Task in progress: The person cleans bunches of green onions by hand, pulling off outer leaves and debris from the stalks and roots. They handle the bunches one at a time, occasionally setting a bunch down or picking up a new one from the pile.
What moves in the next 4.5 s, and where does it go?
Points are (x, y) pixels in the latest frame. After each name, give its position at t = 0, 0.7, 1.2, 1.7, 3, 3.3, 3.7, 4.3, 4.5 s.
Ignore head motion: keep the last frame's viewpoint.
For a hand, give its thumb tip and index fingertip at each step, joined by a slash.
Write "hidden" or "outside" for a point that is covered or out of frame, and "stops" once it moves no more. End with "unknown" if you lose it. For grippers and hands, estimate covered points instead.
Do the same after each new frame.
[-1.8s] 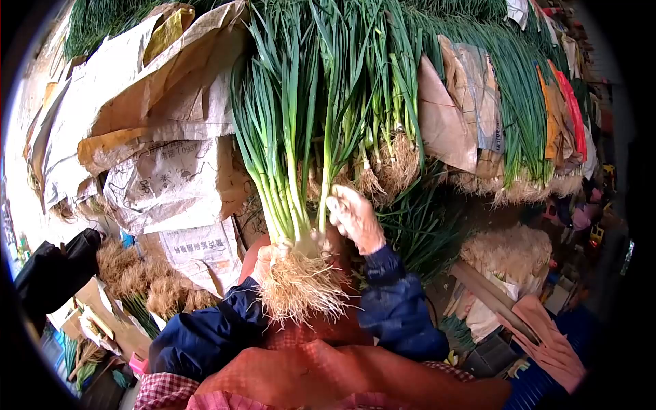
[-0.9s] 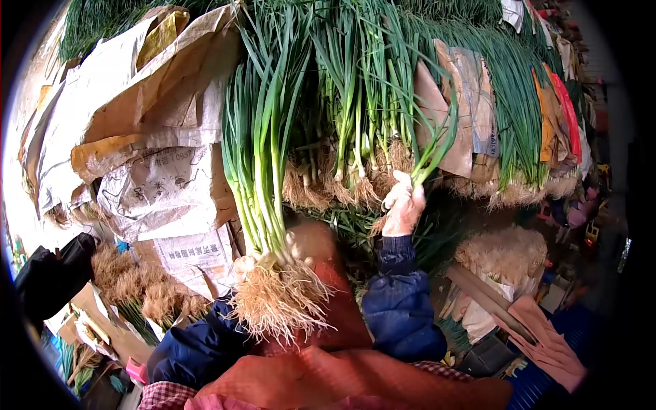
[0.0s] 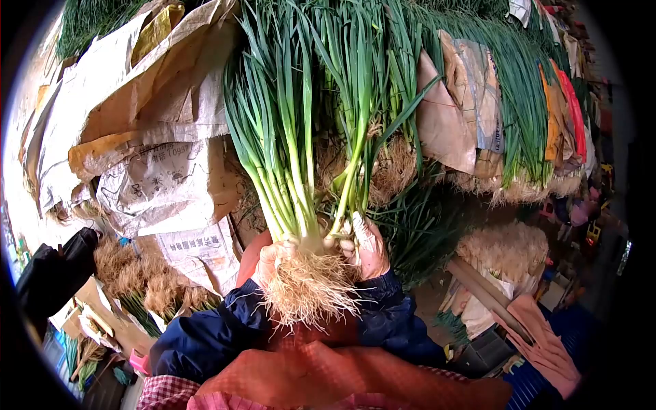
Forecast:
large bunch of green onions: (287, 169) (274, 168) (281, 170) (280, 170) (284, 167) (287, 168) (286, 168) (294, 166) (288, 165)
small handful of green onions: (365, 169) (399, 234) hidden hidden hidden hidden hidden hidden hidden
small handful of green onions: hidden hidden hidden (345, 139) (367, 138) (346, 170) (352, 166) (352, 174) (378, 169)
left hand: (288, 251)/(292, 241) (267, 251)/(274, 240) (273, 254)/(280, 246) (284, 256)/(293, 248) (284, 254)/(291, 246) (284, 256)/(290, 242) (279, 260)/(281, 255) (305, 244)/(310, 246) (281, 241)/(288, 242)
right hand: (357, 214)/(342, 222) (399, 263)/(396, 261) (342, 272)/(340, 266) (339, 198)/(342, 203) (381, 185)/(373, 186) (354, 224)/(345, 231) (352, 214)/(345, 226) (360, 217)/(352, 237) (387, 206)/(377, 221)

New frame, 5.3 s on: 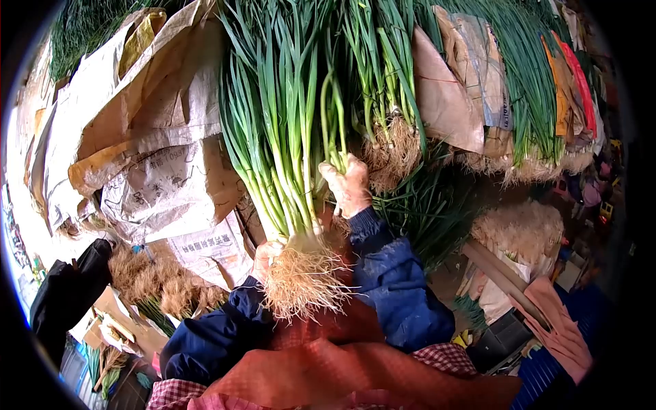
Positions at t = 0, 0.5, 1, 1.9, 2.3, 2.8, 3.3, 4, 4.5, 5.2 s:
small handful of green onions: (334, 118) (395, 116) (406, 164) hidden hidden hidden hidden hidden hidden hidden
left hand: (278, 250)/(283, 240) (277, 244)/(291, 233) (279, 246)/(293, 236) (268, 256)/(280, 245) (273, 248)/(284, 238) (276, 253)/(284, 247) (267, 255)/(277, 244) (273, 261)/(278, 257) (274, 255)/(287, 244) (269, 251)/(281, 240)
right hand: (325, 163)/(328, 157) (400, 162)/(394, 164) (398, 234)/(390, 237) (322, 238)/(319, 234) (316, 205)/(311, 209) (338, 232)/(342, 230) (295, 227)/(297, 218) (343, 211)/(349, 182) (369, 208)/(368, 204) (380, 106)/(391, 111)

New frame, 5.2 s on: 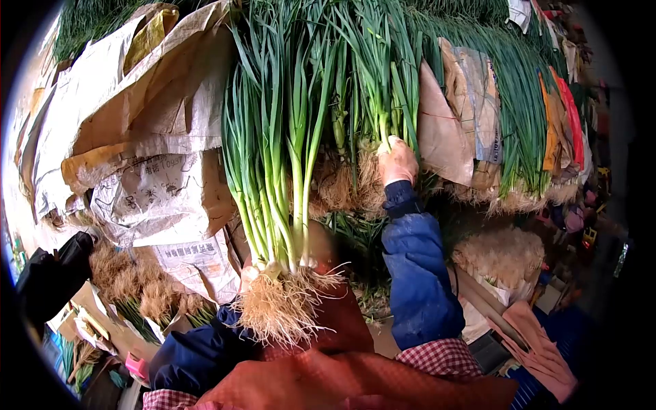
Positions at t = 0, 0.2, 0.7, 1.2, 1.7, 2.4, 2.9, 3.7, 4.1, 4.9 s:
large bunch of green onions: (272, 176) (267, 177) (269, 181) (276, 185) (263, 186) (262, 180) (260, 180) (264, 169) (264, 175) (258, 178)
handful of thick green onions: (387, 102) (394, 103) (352, 151) (383, 195) (340, 158) (390, 215) (412, 299) hidden hidden hidden
thin green onion: hidden hidden hidden hidden hidden hidden hidden (387, 129) (379, 179) hidden
left hand: (264, 271)/(276, 261) (261, 271)/(272, 261) (258, 272)/(268, 261) (261, 270)/(272, 260) (255, 282)/(265, 272) (264, 285)/(273, 276) (266, 295)/(276, 288) (266, 281)/(274, 272) (264, 282)/(273, 273) (255, 281)/(263, 271)
right hand: (382, 140)/(391, 145) (400, 135)/(389, 140) (350, 206)/(338, 208) (350, 253)/(345, 255) (306, 207)/(307, 207) (388, 279)/(374, 268) (414, 349)/(422, 343) (389, 203)/(381, 211) (368, 278)/(371, 276) (351, 160)/(366, 157)

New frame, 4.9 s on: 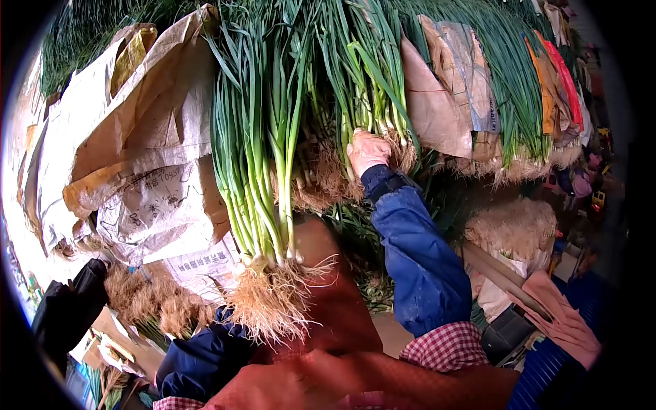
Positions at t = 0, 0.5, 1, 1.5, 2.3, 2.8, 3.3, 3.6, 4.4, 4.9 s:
large bunch of green onions: (254, 176) (262, 179) (262, 177) (268, 179) (277, 172) (276, 179) (260, 182) (264, 189) (262, 188) (266, 192)
small handful of green onions: (359, 97) (343, 125) (326, 139) (337, 136) (405, 221) hidden hidden hidden hidden hidden
left hand: (263, 280)/(270, 269) (256, 281)/(263, 270) (258, 286)/(263, 275) (265, 281)/(271, 270) (278, 267)/(285, 255) (269, 277)/(276, 265) (247, 296)/(254, 285) (241, 299)/(248, 288) (263, 285)/(271, 275) (254, 302)/(261, 291)
right hand: (346, 145)/(360, 141) (355, 177)/(361, 178) (342, 195)/(333, 185) (338, 197)/(332, 197) (386, 263)/(390, 256) (325, 231)/(327, 231) (324, 209)/(315, 213) (342, 239)/(340, 223) (356, 284)/(349, 283) (344, 277)/(340, 279)

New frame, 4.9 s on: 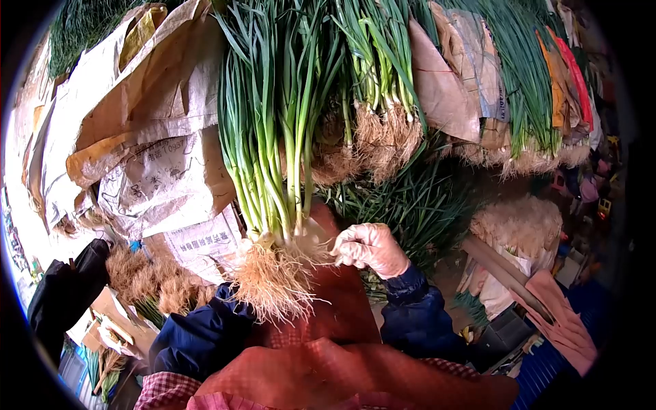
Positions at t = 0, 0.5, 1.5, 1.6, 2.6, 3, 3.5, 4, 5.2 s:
large bunch of green onions: (266, 159) (265, 153) (260, 160) (261, 153) (278, 158) (274, 159) (271, 161) (266, 160) (256, 187)
single green onion: (309, 159) (354, 141) hidden hidden hidden hidden hidden hidden hidden
left hand: (247, 273)/(255, 262) (244, 275)/(253, 264) (258, 265)/(267, 255) (260, 265)/(269, 255) (271, 256)/(279, 247) (265, 256)/(275, 247) (256, 260)/(267, 251) (260, 272)/(270, 263) (257, 278)/(268, 270)
right hand: (341, 246)/(337, 249) (350, 215)/(355, 215) (357, 164)/(363, 153) (348, 117)/(355, 115) (422, 212)/(423, 203) (342, 186)/(349, 195) (353, 233)/(363, 204) (362, 270)/(364, 254) (276, 238)/(253, 237)

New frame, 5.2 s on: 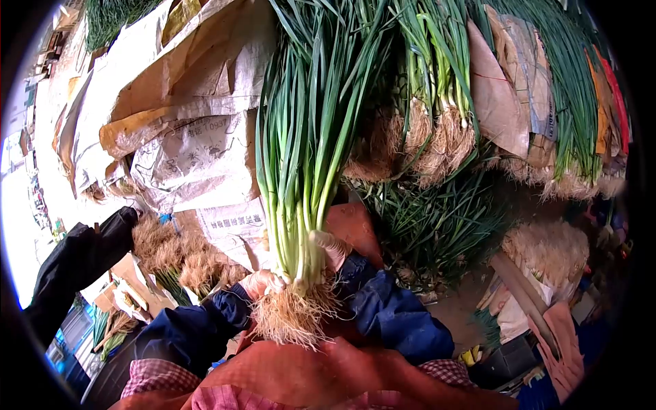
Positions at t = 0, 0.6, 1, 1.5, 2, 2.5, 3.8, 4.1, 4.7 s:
large bunch of green onions: (300, 176) (319, 163) (292, 161) (273, 249) (277, 317) (301, 303) (301, 315) stops
left hand: (288, 271)/(301, 263) (294, 231)/(292, 244) (269, 227)/(302, 211) (226, 353)/(238, 329) (218, 353)/(221, 332) (222, 358)/(220, 343) (238, 364)/(233, 349) stops
right hand: (316, 233)/(290, 228) (327, 247)/(303, 247) (392, 279)/(391, 281) (376, 117)/(364, 114) (259, 300)/(223, 258) (534, 218)/(531, 215) (334, 252)/(337, 261) (390, 211)/(399, 224) (309, 314)/(311, 310)

